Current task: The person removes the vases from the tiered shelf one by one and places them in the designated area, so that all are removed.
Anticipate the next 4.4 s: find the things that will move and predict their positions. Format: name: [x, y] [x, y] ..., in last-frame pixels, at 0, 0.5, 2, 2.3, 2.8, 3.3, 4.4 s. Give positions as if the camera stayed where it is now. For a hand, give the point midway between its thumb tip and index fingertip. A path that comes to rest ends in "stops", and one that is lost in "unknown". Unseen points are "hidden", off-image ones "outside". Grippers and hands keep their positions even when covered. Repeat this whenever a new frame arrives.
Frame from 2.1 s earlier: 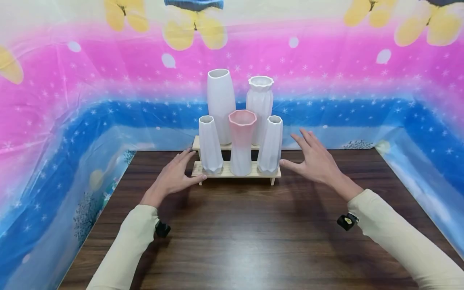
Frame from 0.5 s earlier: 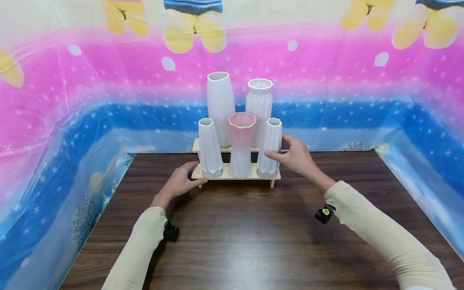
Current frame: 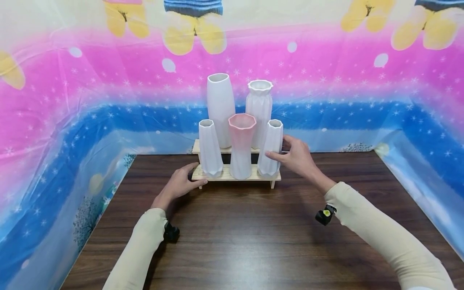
small white faceted vase: [271, 149] [276, 148] [319, 143] [330, 143] [339, 143] [349, 144] [364, 145]
right hand: [263, 146] [268, 145] [310, 141] [319, 141] [329, 141] [338, 142] [352, 142]

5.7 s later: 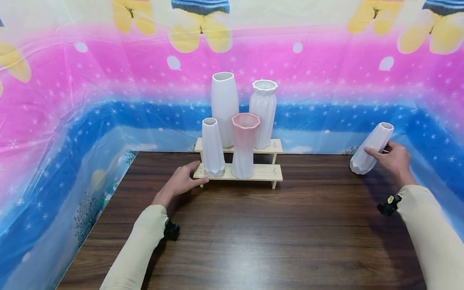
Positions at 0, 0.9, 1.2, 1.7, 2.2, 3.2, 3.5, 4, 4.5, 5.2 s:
right hand: [361, 147] [370, 153] [365, 152] [345, 145] [321, 140] [283, 138] [273, 139] [260, 141] [247, 142] [239, 143]

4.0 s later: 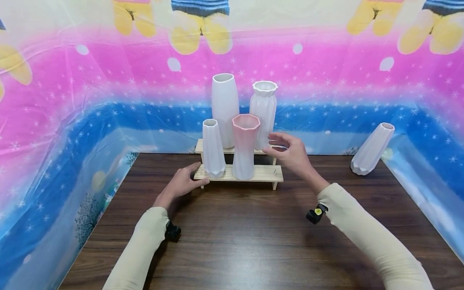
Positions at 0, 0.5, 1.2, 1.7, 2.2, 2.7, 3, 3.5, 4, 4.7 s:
pink and white vase: [244, 147] [244, 147] [245, 147] [245, 147] [245, 147] [251, 146] [260, 146] [274, 145] [287, 142] [305, 139]
right hand: [260, 142] [247, 143] [239, 144] [238, 143] [238, 144] [244, 143] [253, 142] [267, 141] [279, 139] [296, 136]

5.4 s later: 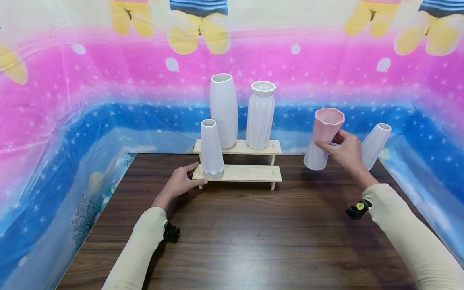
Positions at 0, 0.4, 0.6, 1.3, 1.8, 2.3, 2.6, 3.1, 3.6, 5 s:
pink and white vase: [322, 139] [330, 139] [333, 140] [342, 144] [343, 146] stops
right hand: [312, 137] [320, 135] [323, 136] [332, 139] [332, 142] [333, 144] [334, 144] [336, 145] [340, 151] [293, 140]

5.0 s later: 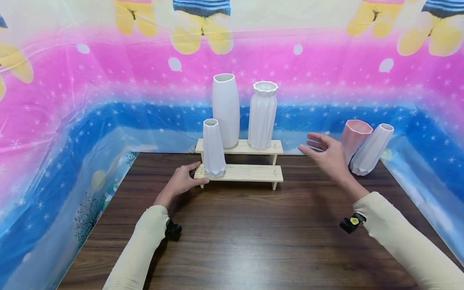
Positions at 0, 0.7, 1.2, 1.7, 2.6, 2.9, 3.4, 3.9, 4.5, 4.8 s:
right hand: [295, 140] [264, 139] [246, 139] [228, 141] [212, 144] [209, 144] [208, 144] [208, 144] [209, 143] [213, 144]

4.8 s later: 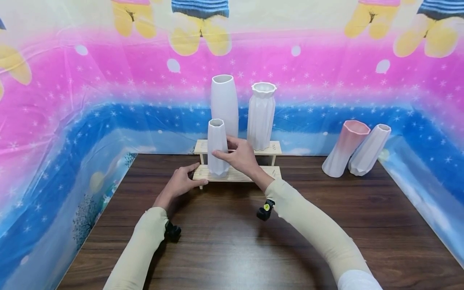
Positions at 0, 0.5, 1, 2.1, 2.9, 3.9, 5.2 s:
small white faceted vase: [218, 148] [231, 147] [245, 146] [275, 141] [298, 142] [313, 148] [314, 150]
right hand: [212, 145] [225, 143] [239, 144] [268, 137] [291, 138] [305, 143] [305, 145]

